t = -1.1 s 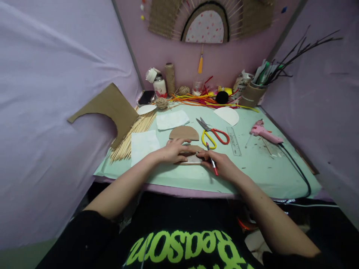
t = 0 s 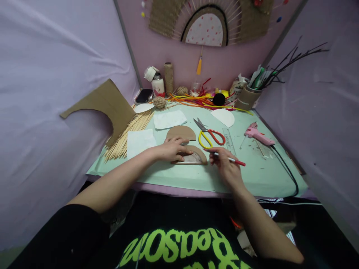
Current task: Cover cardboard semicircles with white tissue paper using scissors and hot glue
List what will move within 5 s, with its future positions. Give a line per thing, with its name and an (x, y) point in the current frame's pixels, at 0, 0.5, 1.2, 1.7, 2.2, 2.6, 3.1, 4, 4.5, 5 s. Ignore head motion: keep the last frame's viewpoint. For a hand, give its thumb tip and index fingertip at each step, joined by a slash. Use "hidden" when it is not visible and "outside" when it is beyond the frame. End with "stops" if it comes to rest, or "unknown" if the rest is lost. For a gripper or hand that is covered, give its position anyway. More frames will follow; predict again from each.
red and silver pen: (208, 165) (208, 168) (206, 169) (206, 169) (214, 168) (206, 157) stops
left hand: (184, 160)/(193, 153) (184, 160)/(193, 154) (183, 160)/(192, 154) (184, 160)/(192, 153) (184, 160)/(192, 153) (184, 160)/(194, 146) (183, 159)/(192, 142) (183, 165)/(189, 140) stops

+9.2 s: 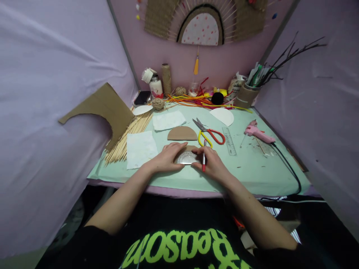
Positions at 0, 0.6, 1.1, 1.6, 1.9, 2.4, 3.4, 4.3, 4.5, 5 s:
red and silver pen: (204, 158) (203, 158) (204, 159) (204, 158) (204, 158) (204, 159) (203, 160) (222, 158) (218, 156) (204, 159)
left hand: (184, 165)/(189, 144) (183, 165)/(188, 144) (184, 165)/(188, 144) (184, 165)/(189, 145) (183, 165)/(191, 150) (184, 165)/(190, 150) (196, 177)/(198, 159) (198, 174)/(197, 160) (199, 174)/(198, 160) (190, 167)/(195, 160)
right hand: (194, 163)/(196, 155) (194, 163)/(195, 155) (194, 163)/(196, 155) (194, 163)/(196, 157) (194, 163)/(196, 157) (194, 163)/(197, 158) (194, 162)/(195, 157) (212, 156)/(214, 156) (207, 154)/(209, 154) (195, 163)/(196, 158)

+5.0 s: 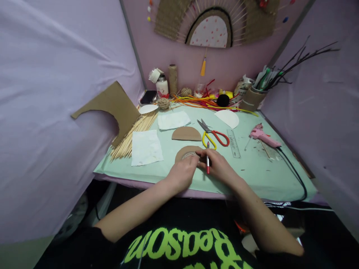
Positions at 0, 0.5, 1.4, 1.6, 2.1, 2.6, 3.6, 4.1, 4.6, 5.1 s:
red and silver pen: (208, 160) (207, 160) (208, 161) (208, 161) (208, 161) (208, 161) (203, 142) (182, 147) (182, 147) (179, 149)
left hand: (194, 167)/(199, 160) (184, 164)/(187, 160) (185, 163)/(187, 161) (186, 163)/(186, 161) (187, 163)/(191, 160) (192, 167)/(194, 160) (198, 171)/(198, 160) (197, 172)/(198, 160) (198, 171)/(198, 160) (198, 172)/(198, 164)
right hand: (199, 163)/(200, 158) (199, 164)/(202, 161) (200, 164)/(202, 161) (200, 164)/(203, 161) (200, 164)/(201, 161) (201, 164)/(201, 160) (192, 143)/(188, 147) (175, 149)/(181, 153) (174, 149)/(180, 153) (172, 155)/(177, 159)

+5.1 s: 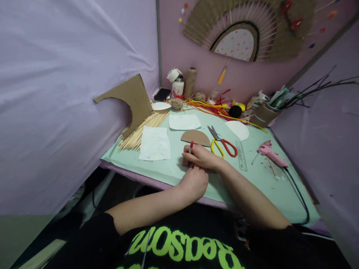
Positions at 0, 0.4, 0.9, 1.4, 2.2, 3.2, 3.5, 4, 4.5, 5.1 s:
clear plastic protractor: hidden hidden hidden (191, 161) (195, 160) (201, 161) (200, 161) (200, 160) (201, 160) (206, 179)
red and silver pen: (191, 150) (189, 151) (191, 149) (195, 147) (208, 146) (227, 167) (228, 175) (230, 181) (225, 173) (225, 175)
left hand: (203, 177)/(204, 169) (203, 177)/(204, 168) (203, 176)/(204, 166) (203, 175)/(205, 162) (203, 174)/(204, 162) (203, 174)/(205, 162) (203, 174)/(205, 162) (202, 174)/(205, 162) (203, 174)/(205, 163) (205, 189)/(211, 182)
right hand: (182, 155)/(187, 160) (182, 155)/(187, 160) (184, 152)/(189, 157) (188, 149)/(191, 153) (200, 146)/(202, 150) (218, 163)/(218, 167) (219, 168)/(219, 173) (221, 173)/(221, 180) (218, 168)/(215, 162) (217, 169)/(215, 163)

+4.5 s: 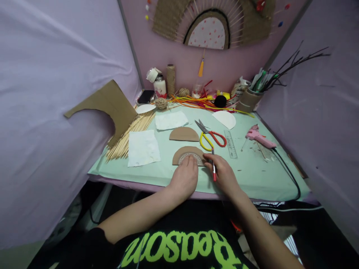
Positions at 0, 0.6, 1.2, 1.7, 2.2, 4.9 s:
clear plastic protractor: (190, 157) (196, 175) (197, 179) (197, 180) (197, 183) (224, 131)
red and silver pen: (214, 166) (214, 167) (218, 167) (219, 168) (216, 189) (233, 137)
left hand: (194, 171)/(195, 159) (196, 185)/(201, 177) (194, 185)/(197, 172) (194, 188)/(197, 170) (193, 188)/(194, 174) unknown
right hand: (206, 163)/(203, 157) (206, 163)/(203, 158) (208, 163)/(206, 158) (209, 162)/(206, 158) (200, 195)/(202, 179) (225, 134)/(233, 130)

